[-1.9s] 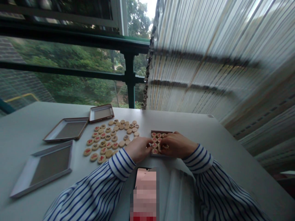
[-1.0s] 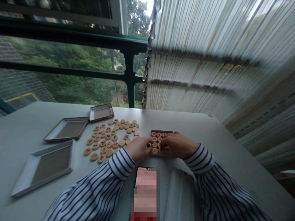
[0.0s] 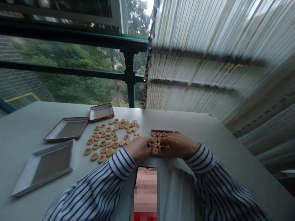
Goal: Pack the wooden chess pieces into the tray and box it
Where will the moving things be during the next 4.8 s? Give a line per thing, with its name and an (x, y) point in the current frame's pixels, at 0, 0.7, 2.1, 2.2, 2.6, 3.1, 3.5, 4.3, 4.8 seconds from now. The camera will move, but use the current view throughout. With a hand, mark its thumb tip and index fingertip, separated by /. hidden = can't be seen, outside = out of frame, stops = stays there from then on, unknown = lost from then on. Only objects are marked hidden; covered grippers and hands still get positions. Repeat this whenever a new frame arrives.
left hand: (153, 148)/(156, 146) (153, 148)/(155, 146) (122, 121)/(122, 118) (118, 122)/(118, 120) (107, 132)/(107, 129) (113, 137)/(113, 133) (116, 137)/(116, 134) (117, 137)/(116, 136) (118, 135)/(117, 131)
right hand: (163, 150)/(165, 149) (163, 151)/(163, 150) (166, 136)/(164, 136) (165, 135)/(165, 136) (162, 133)/(160, 133) (139, 131)/(138, 130) (127, 138)/(125, 137) (128, 139)/(125, 137) (131, 136)/(127, 133)

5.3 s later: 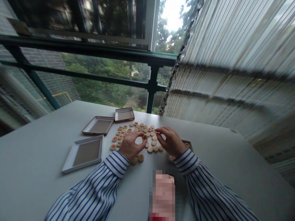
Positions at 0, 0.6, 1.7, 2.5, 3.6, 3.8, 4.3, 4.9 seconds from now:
round wooden chess piece with dark character: (145, 138) (154, 142) (166, 149) (166, 150) (172, 152) stops
left hand: (145, 140)/(144, 136) (154, 145)/(153, 140) (166, 148)/(165, 147) (165, 148)/(165, 147) (166, 152)/(167, 150) stops
right hand: (157, 135)/(154, 131) (166, 141)/(162, 139) (170, 149)/(167, 148) (168, 153)/(167, 150) (173, 157)/(175, 156) (173, 158)/(175, 157) (175, 157)/(175, 159) (174, 158)/(176, 160)

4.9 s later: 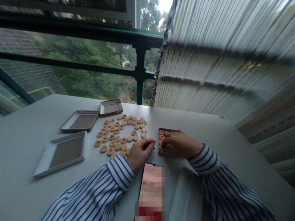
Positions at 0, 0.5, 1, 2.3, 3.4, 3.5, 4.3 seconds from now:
left hand: (154, 144)/(156, 142) (155, 144)/(156, 142) (154, 144)/(156, 142) (103, 133)/(106, 127) (107, 139)/(108, 133) (106, 139)/(108, 134) (105, 134)/(104, 126)
right hand: (164, 149)/(165, 150) (164, 149)/(165, 150) (164, 144)/(165, 144) (142, 137)/(141, 137) (124, 140)/(121, 139) stops

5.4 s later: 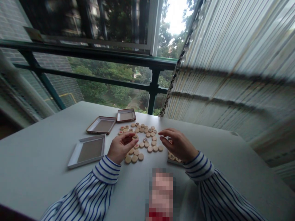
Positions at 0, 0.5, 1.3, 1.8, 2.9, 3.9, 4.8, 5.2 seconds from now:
round wooden chess piece with dark character: (136, 137) (147, 139) (162, 143) (164, 148) (166, 151) (166, 147) (172, 146) (172, 148)
left hand: (138, 141)/(135, 135) (150, 143)/(147, 136) (165, 147)/(162, 140) (166, 151)/(163, 145) (169, 155)/(167, 150) (166, 149)/(164, 147) (165, 154)/(167, 151) (166, 156)/(168, 151)
right hand: (162, 138)/(158, 135) (170, 139)/(165, 137) (176, 139)/(171, 136) (173, 142)/(169, 139) (169, 151)/(167, 150) (169, 151)/(165, 147) (173, 148)/(171, 146) (173, 151)/(172, 148)

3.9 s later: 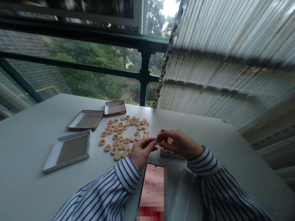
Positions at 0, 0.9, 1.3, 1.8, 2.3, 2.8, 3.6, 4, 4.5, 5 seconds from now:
round wooden chess piece with dark character: (159, 140) (165, 138) (164, 140) (164, 141) (164, 141) (164, 142) hidden hidden hidden hidden
left hand: (158, 142)/(157, 139) (158, 147)/(159, 143) (158, 148)/(160, 144) (158, 149)/(161, 144) (158, 149)/(160, 144) (158, 149)/(160, 144) (157, 148)/(160, 144) (161, 152)/(164, 149) (143, 133)/(144, 129) (115, 127)/(116, 124)
right hand: (161, 144)/(157, 140) (166, 141)/(163, 138) (166, 143)/(165, 140) (166, 144)/(164, 142) (166, 144)/(164, 143) (167, 145)/(163, 143) (168, 139)/(165, 139) (171, 130)/(168, 129) (169, 130)/(165, 128) (162, 133)/(158, 131)

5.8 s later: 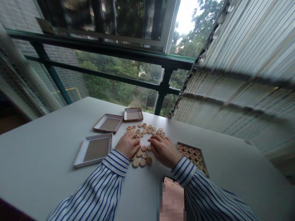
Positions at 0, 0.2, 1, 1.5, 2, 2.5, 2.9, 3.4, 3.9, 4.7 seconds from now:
round wooden chess piece with red character: hidden hidden hidden (139, 143) (141, 140) (143, 141) (146, 142) (154, 144) (165, 146) (182, 151)
left hand: (140, 145)/(141, 142) (140, 145)/(140, 143) (140, 144)/(141, 141) (140, 144)/(139, 141) (142, 142)/(141, 139) (144, 142)/(143, 139) (146, 145)/(147, 140) (153, 147)/(154, 143) (165, 149)/(166, 145) (184, 154)/(184, 152)
right hand: (151, 145)/(148, 141) (151, 147)/(147, 143) (151, 148)/(148, 144) (151, 148)/(147, 144) (152, 147)/(148, 144) (155, 144)/(151, 140) (164, 143)/(159, 140) (176, 146)/(170, 142) (184, 147)/(178, 143) (194, 148)/(188, 147)

